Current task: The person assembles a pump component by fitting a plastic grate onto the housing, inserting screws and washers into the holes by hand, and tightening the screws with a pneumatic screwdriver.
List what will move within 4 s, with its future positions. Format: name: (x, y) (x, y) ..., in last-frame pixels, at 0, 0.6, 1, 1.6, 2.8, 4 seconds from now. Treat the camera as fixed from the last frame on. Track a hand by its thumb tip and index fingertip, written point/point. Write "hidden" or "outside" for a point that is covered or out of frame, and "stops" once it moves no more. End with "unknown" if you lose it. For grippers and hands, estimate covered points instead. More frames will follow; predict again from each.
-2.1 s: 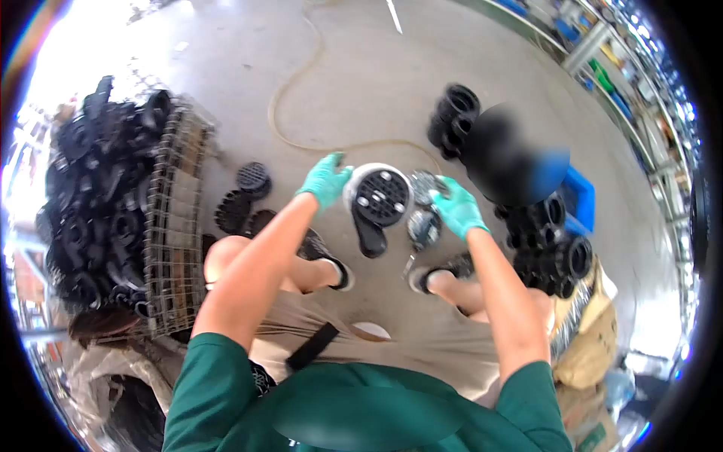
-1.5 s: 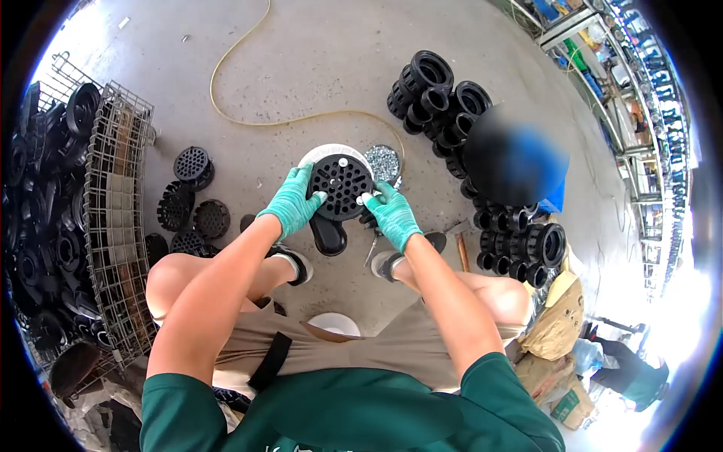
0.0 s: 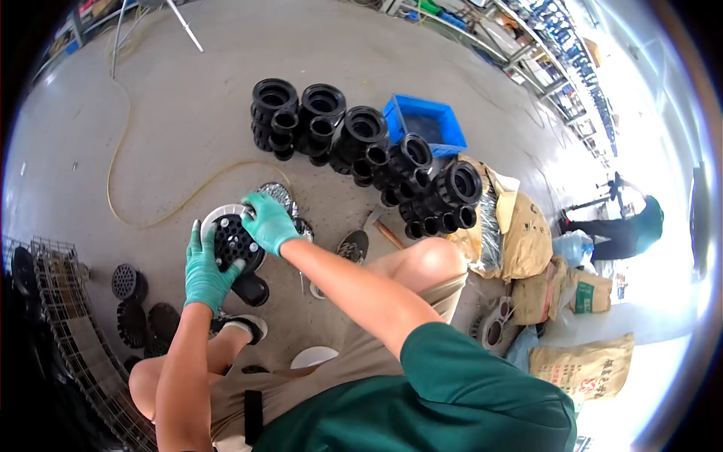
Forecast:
black pump housing with grate attached: (237, 251) (250, 246) (312, 222) (449, 123) (422, 142) (424, 146)
left hand: (236, 265)/(212, 226) (254, 264)/(230, 203) (328, 257)/(258, 161) (185, 227)/(170, 186) (201, 243)/(187, 201) (139, 445)/(129, 441)
right hand: (244, 214)/(246, 202) (273, 248)/(277, 247) (337, 246)/(310, 232) (457, 137)/(461, 128) (417, 142)/(429, 138) (298, 325)/(299, 312)

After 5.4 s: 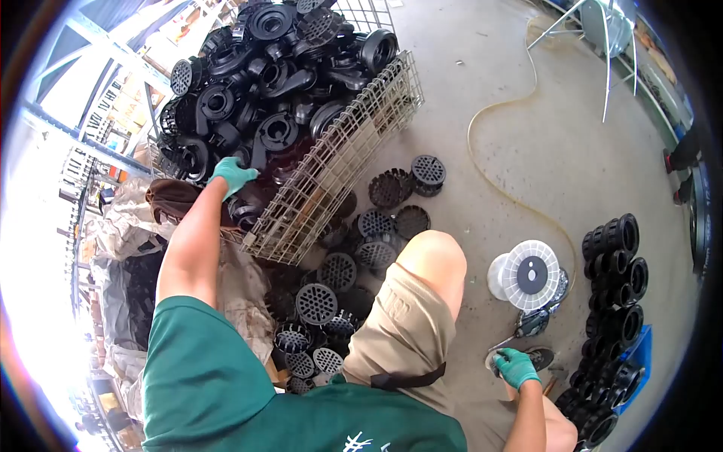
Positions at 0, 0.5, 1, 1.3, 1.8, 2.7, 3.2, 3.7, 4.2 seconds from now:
black pump housing: hidden hidden hidden hidden hidden (548, 292) (518, 318) (515, 288) (518, 288)
left hand: (258, 176)/(249, 166) (247, 157)/(236, 158) unknown

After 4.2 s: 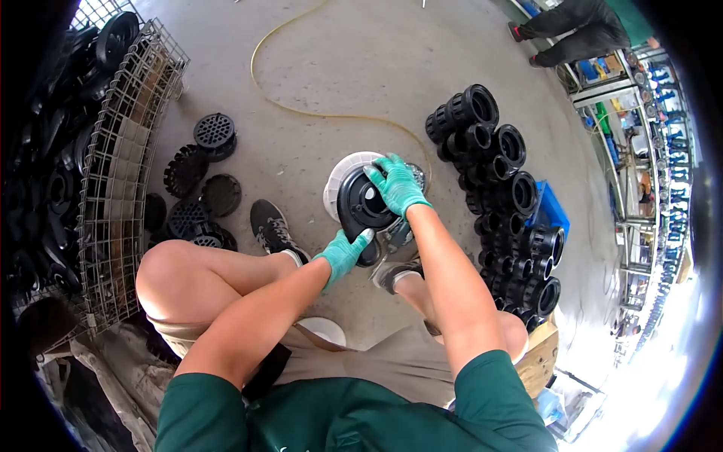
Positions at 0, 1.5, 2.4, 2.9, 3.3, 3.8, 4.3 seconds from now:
black pump housing: (364, 207) (368, 242) stops
round black plastic grate: hidden hidden (226, 163) (437, 240) (403, 225) (389, 199) (390, 199)
left hand: (371, 229)/(352, 230) (199, 333)/(173, 298) (219, 165)/(221, 162) (357, 241)/(369, 177) (372, 192)/(368, 192) (357, 222)/(360, 168) (366, 183)/(365, 179)
right hand: (367, 171)/(378, 161) (400, 279)/(400, 263) (408, 281)/(410, 261) (447, 226)/(432, 195) (421, 222)/(416, 212) (405, 203)/(402, 204) (403, 201)/(405, 195)

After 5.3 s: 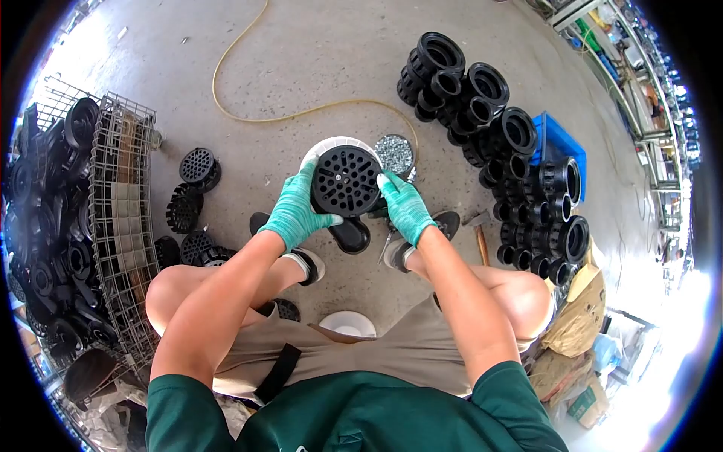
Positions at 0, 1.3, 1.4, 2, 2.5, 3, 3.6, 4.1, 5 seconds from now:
round black plastic grate: (346, 181) (353, 168) stops
handful of small metal screws: hidden hidden hidden (410, 146) (378, 181) (326, 142) (333, 139) (386, 168) (355, 135)
left hand: (320, 161)/(326, 166) (338, 177)/(344, 150) (343, 178)/(350, 151) (360, 170)/(366, 155) (358, 144)/(396, 163) (326, 143)/(336, 130) (329, 132)/(345, 137) (371, 160)/(389, 160) (351, 130)/(354, 127)
right hand: (379, 178)/(373, 175) (391, 159)/(391, 149) (389, 158)/(389, 152) (407, 149)/(405, 145) (395, 171)/(392, 159) (394, 165)/(396, 155) (398, 148)/(398, 145) (395, 170)/(390, 155) (391, 205)/(407, 206)

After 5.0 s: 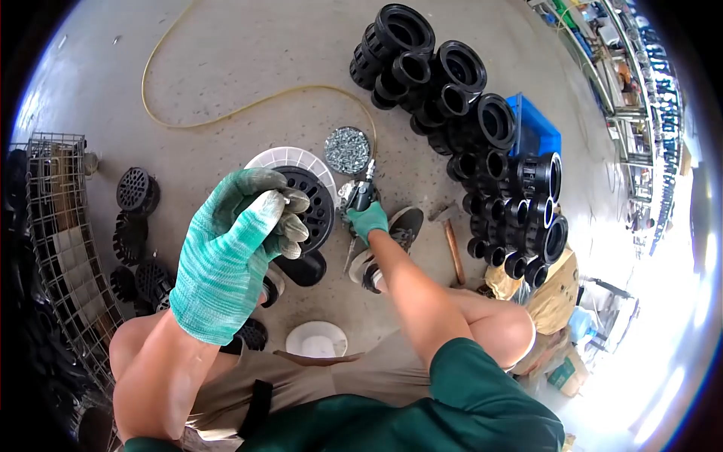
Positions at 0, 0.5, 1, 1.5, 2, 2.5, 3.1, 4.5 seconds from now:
pneumatic screwdriver: (363, 198) (382, 180) (392, 173) (390, 179) stops
handful of small metal screws: (282, 197) (280, 194) (280, 190) (287, 198) (286, 196) (321, 269) (339, 294) (339, 307)
small metal washers: hidden hidden hidden hidden (361, 205) (361, 286) (354, 303) (344, 309)
left hand: (273, 195)/(281, 180) (270, 197)/(283, 178) (275, 195)/(280, 178) (278, 202)/(286, 184) (279, 202)/(289, 183) (316, 247)/(326, 240) (329, 297)/(343, 276) (333, 313)/(336, 295)
right hand: (349, 210)/(366, 208) (372, 192)/(382, 191) (385, 184)/(392, 182) (346, 206)/(343, 198) (361, 206)/(358, 207) (371, 295)/(366, 282) (371, 314)/(356, 291) (352, 319)/(349, 302)

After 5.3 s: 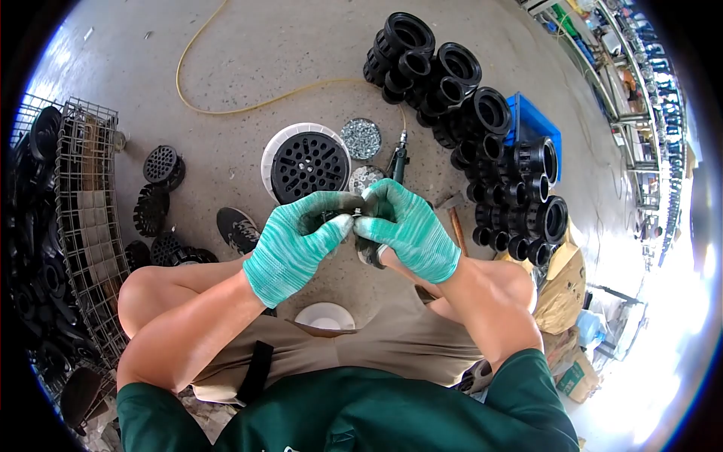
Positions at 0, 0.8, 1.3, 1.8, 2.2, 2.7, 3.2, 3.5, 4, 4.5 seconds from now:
pneumatic screwdriver: (399, 163) (399, 163) (399, 163) (400, 161) (404, 156) (470, 142) (483, 132) (471, 126) (406, 93) (379, 77)
handful of small metal screws: (356, 214) (349, 213) (339, 220) (331, 199) (329, 192) (319, 194) (322, 200) (320, 195) (309, 147) (302, 140)
small metal washers: (359, 214) (352, 212) (341, 219) (333, 199) (331, 192) hidden hidden hidden hidden hidden
left hand: (351, 216)/(356, 201) (342, 209)/(345, 202) (336, 219)/(338, 232) (328, 204)/(327, 202) (326, 197)/(323, 192) (315, 203)/(317, 193) (317, 209)/(320, 199) (317, 205)/(320, 193) (301, 154)/(299, 143) (300, 142)/(297, 133)
right hand: (358, 222)/(363, 207) (353, 223)/(350, 213) (348, 235)/(348, 216) (391, 176)/(406, 174) (393, 167)/(403, 168) (449, 154)/(438, 132) (476, 110)/(474, 81) (460, 101)/(462, 73) (375, 90)/(385, 58) (343, 83)/(350, 55)

